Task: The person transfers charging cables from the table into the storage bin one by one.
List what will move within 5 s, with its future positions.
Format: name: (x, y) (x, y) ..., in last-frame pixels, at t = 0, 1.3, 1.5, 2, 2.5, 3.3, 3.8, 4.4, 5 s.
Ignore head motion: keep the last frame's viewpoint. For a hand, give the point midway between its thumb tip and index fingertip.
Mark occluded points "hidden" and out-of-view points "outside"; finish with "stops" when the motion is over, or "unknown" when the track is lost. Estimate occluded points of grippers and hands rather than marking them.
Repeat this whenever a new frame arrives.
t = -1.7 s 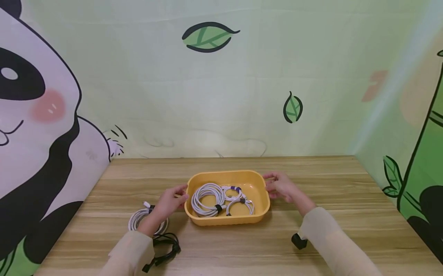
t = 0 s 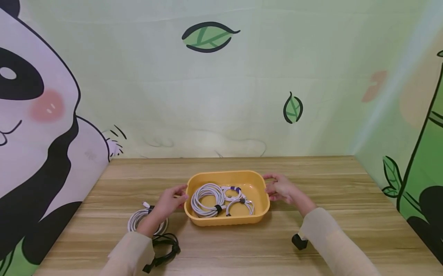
left hand: (188, 186) (189, 186) (188, 186) (185, 186) (178, 188) (170, 190) (164, 192) (155, 195) (149, 197)

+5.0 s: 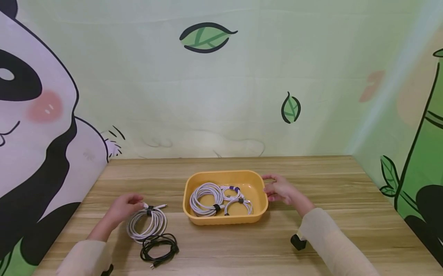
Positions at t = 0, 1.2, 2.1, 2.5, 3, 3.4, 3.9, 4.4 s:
large coiled white cable: (147, 224) (147, 224) (147, 224) (147, 223) (148, 221) (149, 219) (152, 214) (156, 210)
left hand: (147, 197) (144, 208) (143, 208) (143, 209) (143, 207) (143, 205) (146, 200) (148, 196)

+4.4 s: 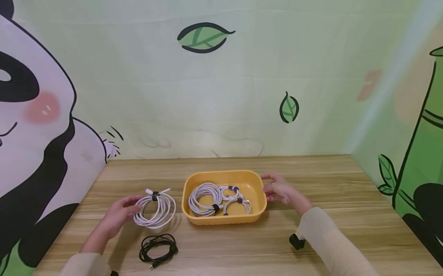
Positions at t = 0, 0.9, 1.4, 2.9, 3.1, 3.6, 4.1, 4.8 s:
large coiled white cable: (154, 210) (165, 202) (172, 201) (193, 199) (196, 199) (202, 198) (210, 198) (221, 197)
left hand: (147, 197) (156, 189) (163, 187) (184, 183) (186, 183) (192, 182) (200, 182) (210, 182)

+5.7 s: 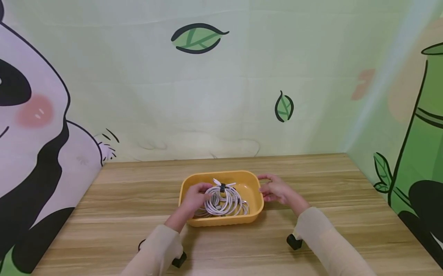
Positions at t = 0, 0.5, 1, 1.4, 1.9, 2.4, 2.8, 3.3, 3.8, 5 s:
large coiled white cable: (223, 201) (221, 198) (209, 196) (206, 195) (203, 195) (201, 194) (201, 194) (200, 196) stops
left hand: (211, 186) (210, 184) (200, 181) (197, 180) (193, 179) stops

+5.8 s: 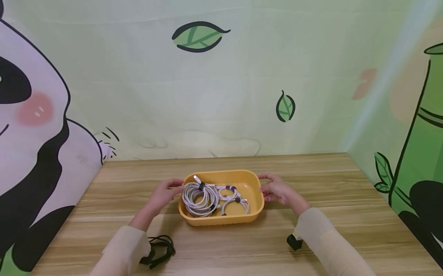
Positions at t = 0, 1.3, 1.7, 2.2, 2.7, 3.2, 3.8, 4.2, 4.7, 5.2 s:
left hand: (185, 180) (178, 195) (177, 203) (174, 212) (171, 220) (169, 223) (167, 226) (165, 228) (164, 230) (163, 232)

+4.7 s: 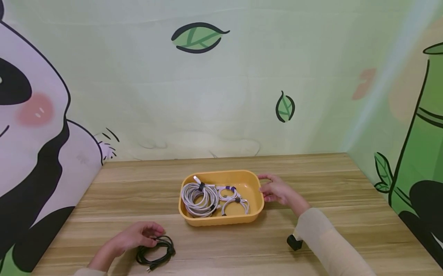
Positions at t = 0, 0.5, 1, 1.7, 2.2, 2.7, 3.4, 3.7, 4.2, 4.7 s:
coiled black cable: (155, 251) (155, 252) (158, 251) (161, 250) (168, 245) (174, 239) (186, 227) (191, 221) (197, 210) (203, 202)
left hand: (164, 230) (163, 233) (163, 233) (165, 230) (172, 225) (177, 219) (187, 210) (191, 205) (195, 195) (201, 189)

